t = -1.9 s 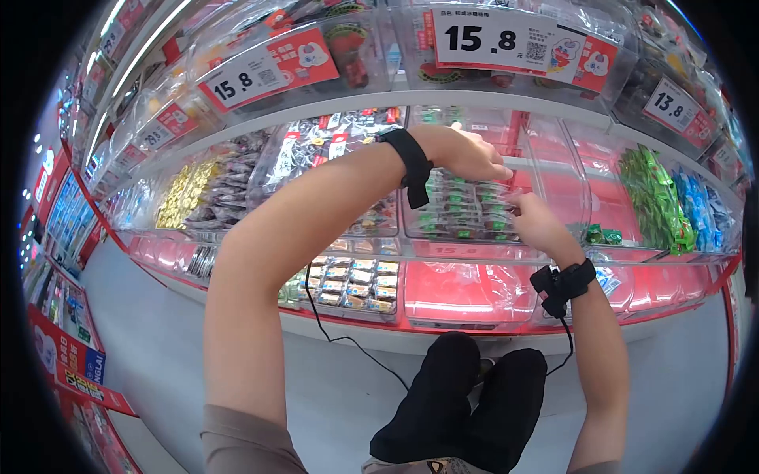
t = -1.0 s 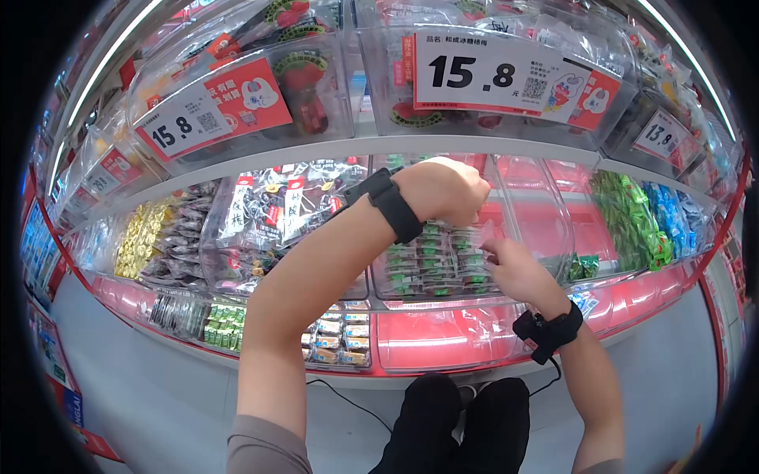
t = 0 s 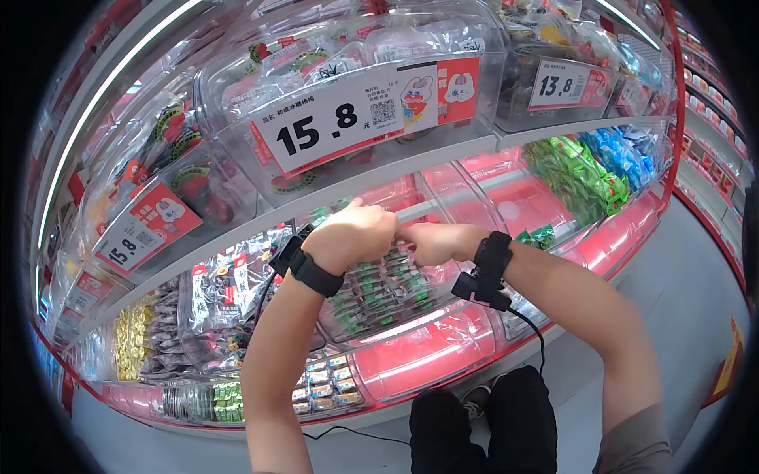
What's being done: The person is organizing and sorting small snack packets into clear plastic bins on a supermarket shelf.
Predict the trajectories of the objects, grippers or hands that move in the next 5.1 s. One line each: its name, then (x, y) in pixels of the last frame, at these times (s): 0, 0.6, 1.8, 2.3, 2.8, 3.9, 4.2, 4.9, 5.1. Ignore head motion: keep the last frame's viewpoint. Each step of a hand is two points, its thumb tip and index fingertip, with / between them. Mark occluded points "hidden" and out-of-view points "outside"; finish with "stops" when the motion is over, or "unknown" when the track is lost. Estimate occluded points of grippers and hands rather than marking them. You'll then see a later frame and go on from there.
clear hawthorn lollipop packet with blue label: hidden hidden (544, 296) (552, 294) (470, 216) hidden hidden hidden hidden
left hand: (369, 240)/(386, 237) (375, 236)/(389, 238) (375, 235)/(387, 237) (375, 234)/(386, 238) (392, 238)/(382, 244) (388, 236)/(385, 242) (388, 236)/(390, 229) (386, 231)/(390, 229) (382, 229)/(395, 227)
right hand: (421, 259)/(393, 238) (441, 265)/(427, 250) (552, 305)/(554, 293) (590, 304)/(578, 298) (501, 233)/(496, 219) (389, 234)/(391, 237) (385, 236)/(386, 238) (400, 243)/(400, 244) (406, 241)/(403, 241)

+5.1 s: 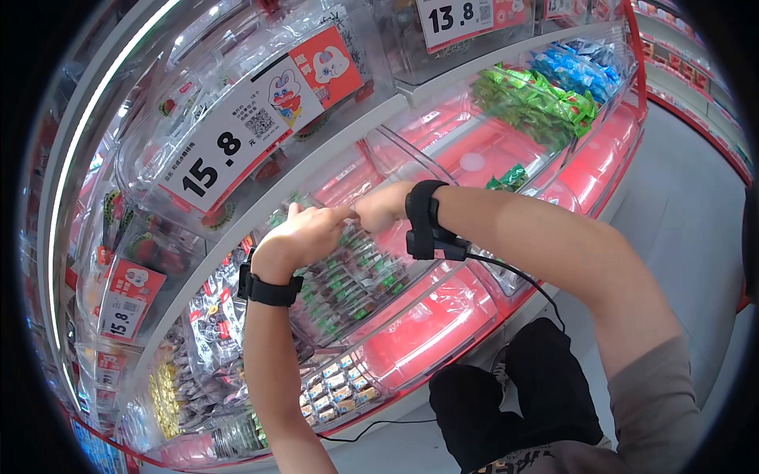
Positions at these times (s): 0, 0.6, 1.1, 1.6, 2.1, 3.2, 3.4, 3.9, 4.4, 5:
clear hawthorn lollipop packet with blue label: hidden hidden hidden (542, 223) (566, 212) (335, 242) (350, 239) (338, 238) (342, 180) (379, 217)
left hand: (335, 225)/(351, 217) (329, 229)/(348, 223) (330, 229)/(351, 220) (331, 232)/(353, 218) (328, 236)/(348, 224) (344, 245)/(344, 232) (337, 245)/(337, 235) (343, 240)/(343, 223) (334, 233)/(342, 229) (335, 235)/(345, 223)
right hand: (368, 228)/(369, 227) (552, 237)/(555, 228) (520, 252)/(536, 229) (537, 232)/(542, 224) (557, 216)/(557, 214) (358, 260)/(336, 232) (347, 237)/(346, 220) (342, 215)/(313, 191) (371, 181)/(367, 176) (350, 193)/(355, 188)

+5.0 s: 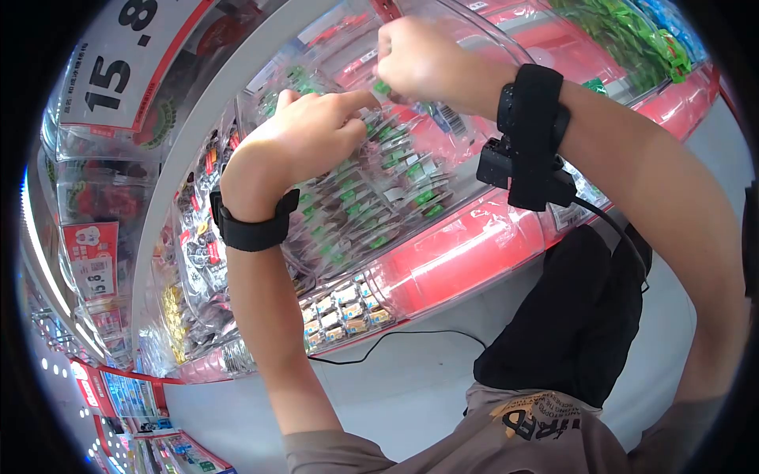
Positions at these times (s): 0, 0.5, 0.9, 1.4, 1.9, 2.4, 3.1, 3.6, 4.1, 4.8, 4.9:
clear hawthorn lollipop packet with blue label: (415, 104) (390, 84) (367, 106) hidden hidden hidden hidden hidden hidden hidden hidden
clear hawthorn lollipop packet with blue label: hidden hidden hidden hidden (414, 87) (414, 93) (339, 80) (343, 79) (339, 68) hidden hidden
left hand: (348, 125)/(365, 110) (340, 125)/(352, 115) (338, 101)/(352, 89) (343, 116)/(349, 104) (343, 115)/(351, 107) (342, 118)/(351, 109) (340, 109)/(347, 102) (343, 113)/(355, 94) (341, 115)/(350, 101) (336, 119)/(349, 96) (335, 118)/(348, 96)
right hand: (374, 68)/(382, 62) (360, 60)/(369, 65) (360, 99)/(363, 99) (363, 87)/(371, 95) (373, 11)/(384, 46) (384, 68)/(416, 78) (367, 98)/(365, 94) (372, 91)/(363, 94) (378, 102)/(382, 104) (586, 165)/(606, 144) (575, 165)/(598, 143)

